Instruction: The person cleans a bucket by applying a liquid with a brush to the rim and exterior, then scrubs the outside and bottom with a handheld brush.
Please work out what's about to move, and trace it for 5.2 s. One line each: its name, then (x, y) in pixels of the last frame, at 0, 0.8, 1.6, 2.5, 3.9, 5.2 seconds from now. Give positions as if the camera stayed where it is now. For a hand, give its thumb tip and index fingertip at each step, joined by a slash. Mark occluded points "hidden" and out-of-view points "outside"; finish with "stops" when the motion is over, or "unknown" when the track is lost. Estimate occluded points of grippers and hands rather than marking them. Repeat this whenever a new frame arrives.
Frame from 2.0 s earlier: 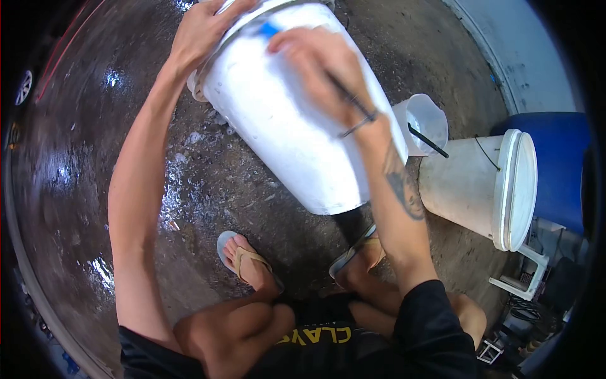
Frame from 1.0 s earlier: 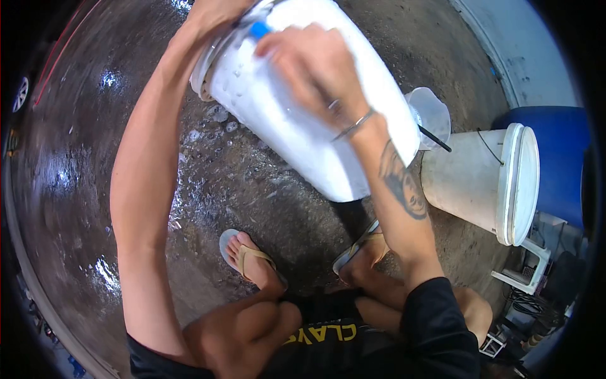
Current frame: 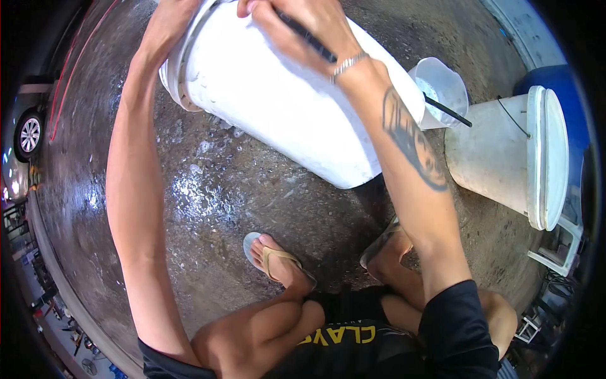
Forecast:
large white bucket with wire handle: (289, 83) (283, 71) (271, 73) (239, 55) (239, 67) (262, 63)
black detailing brush with blue collar: (289, 23) (214, 133) (224, 97) (452, 61) (194, 108) (191, 93)
left hand: outside/(206, 1) outside (153, 61)/(166, 56) (165, 74)/(151, 56) (148, 31)/(163, 37) (153, 34)/(165, 32)
right hand: (243, 31)/(240, 30) (196, 132)/(200, 120) (211, 91)/(205, 88) (434, 47)/(427, 54) (165, 82)/(162, 73) (164, 103)/(168, 91)

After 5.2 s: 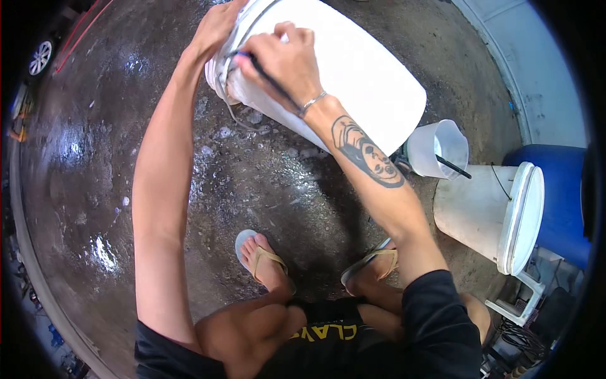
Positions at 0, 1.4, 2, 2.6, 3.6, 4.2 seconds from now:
large white bucket with wire handle: (322, 78) (318, 83) (316, 84) (316, 82) (314, 78) (337, 78)
black detailing brush with blue collar: (265, 79) (272, 79) (287, 48) (251, 114) (268, 141) (305, 116)
left hand: (238, 2)/(244, 6) (221, 8)/(227, 28) (214, 20)/(223, 38) (222, 11)/(226, 31) (229, 3)/(228, 23) (282, 89)/(219, 33)
right hand: (234, 76)/(243, 66) (257, 62)/(259, 60) (267, 30)/(266, 40) (235, 89)/(239, 92) (254, 126)/(257, 128) (287, 92)/(285, 89)

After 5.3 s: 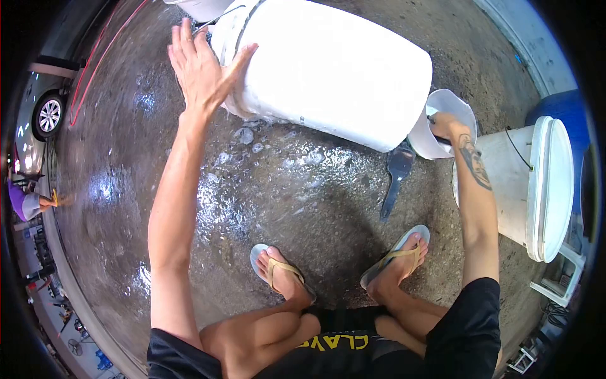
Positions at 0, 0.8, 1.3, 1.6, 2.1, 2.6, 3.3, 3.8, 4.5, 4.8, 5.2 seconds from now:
large white bucket with wire handle: (322, 71) (315, 80) (296, 91) (293, 91) (292, 93) (289, 91) (289, 96) (291, 95) (291, 92) stops
black detailing brush with blue collar: (436, 120) (394, 50) (297, 24) (293, 7) (329, 11) (304, 15) (275, 29) (292, 8) (278, 20) (262, 20) outside
left hand: (250, 48)/(207, 24) (237, 28)/(215, 15) (221, 37)/(209, 19) (221, 40)/(208, 21) (211, 52)/(198, 33) (210, 51)/(198, 33) (211, 33)/(209, 18) (218, 35)/(217, 22) (226, 24)/(231, 18) (226, 25)/(230, 21) (221, 25)/(220, 11)
right hand: (429, 122)/(434, 119) (362, 31)/(351, 16) (276, 26)/(267, 21) (264, 11)/(257, 9) (295, 12)/(288, 11) (281, 12)/(271, 10) (248, 32)/(242, 27) (260, 16)/(253, 9) (265, 19)/(260, 10) (245, 22)/(240, 15) outside

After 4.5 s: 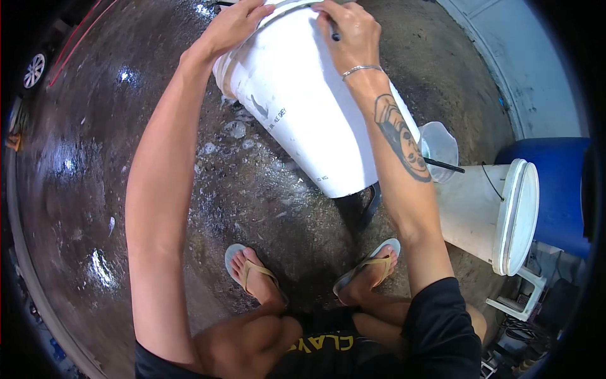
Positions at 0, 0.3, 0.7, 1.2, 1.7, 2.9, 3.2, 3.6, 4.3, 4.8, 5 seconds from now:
black detailing brush with blue collar: (331, 27) (322, 21) (354, 7) (343, 6) (360, 5) (368, 19) (342, 25) (357, 23) (314, 46) (314, 49) (264, 85)
left hand: (270, 10)/(273, 6) (269, 11)/(269, 8) (263, 9)/outside (267, 7)/outside (264, 8)/outside (266, 7)/outside (269, 7)/outside (267, 6)/outside (272, 7)/outside (277, 6)/outside (278, 5)/outside
right hand: (320, 21)/(318, 10) (305, 16)/(303, 8) (322, 2)/outside (315, 4)/(315, 0) (321, 3)/(322, 2) outside (323, 8)/(322, 4) (331, 7)/(330, 5) (283, 40)/(277, 34) (280, 37)/(274, 30) (250, 68)/(242, 64)

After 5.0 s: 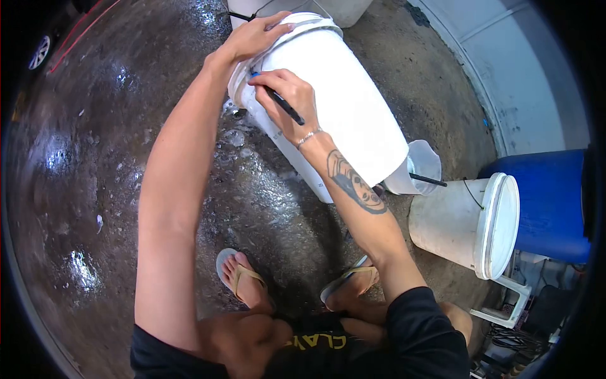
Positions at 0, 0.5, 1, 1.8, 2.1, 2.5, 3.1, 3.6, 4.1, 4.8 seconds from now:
black detailing brush with blue collar: (276, 98) (279, 94) (291, 82) (328, 63) (331, 52) (325, 68) (274, 115) (267, 128) (245, 144) (253, 141)
left hand: (293, 26)/(288, 10) (288, 29)/(280, 17) (288, 30)/(277, 17) (285, 30)/(274, 17) (286, 30)/(273, 16) (286, 29)/(275, 17) (294, 25)/(282, 14) stops
right hand: (266, 81)/(259, 76) (270, 76)/(263, 72) (275, 72)/(267, 68) (304, 49)/(297, 44) (307, 40)/(303, 36) (295, 59)/(288, 57) (260, 99)/(255, 93) (252, 114)/(249, 106) (238, 136)/(232, 128) (236, 122)/(233, 114)

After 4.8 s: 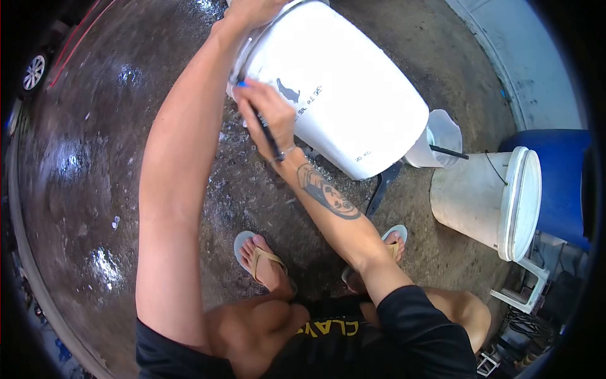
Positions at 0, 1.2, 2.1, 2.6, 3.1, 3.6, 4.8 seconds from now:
large white bucket with wire handle: (329, 85) (320, 88) (341, 72) (337, 88) (334, 95) stops
black detailing brush with blue collar: (259, 118) (274, 64) (290, 112) (289, 120) (278, 138) stops
left hand: outside (268, 8)/outside (276, 20)/(261, 23) (254, 33)/(244, 32) (250, 35)/(246, 34) (253, 30)/(250, 26) (253, 21)/(250, 16)
right hand: (238, 102)/(235, 93) (251, 62)/(245, 59) (269, 96)/(259, 105) (273, 105)/(256, 112) (267, 121)/(251, 122) (260, 121)/(247, 122) (262, 119)/(246, 123)

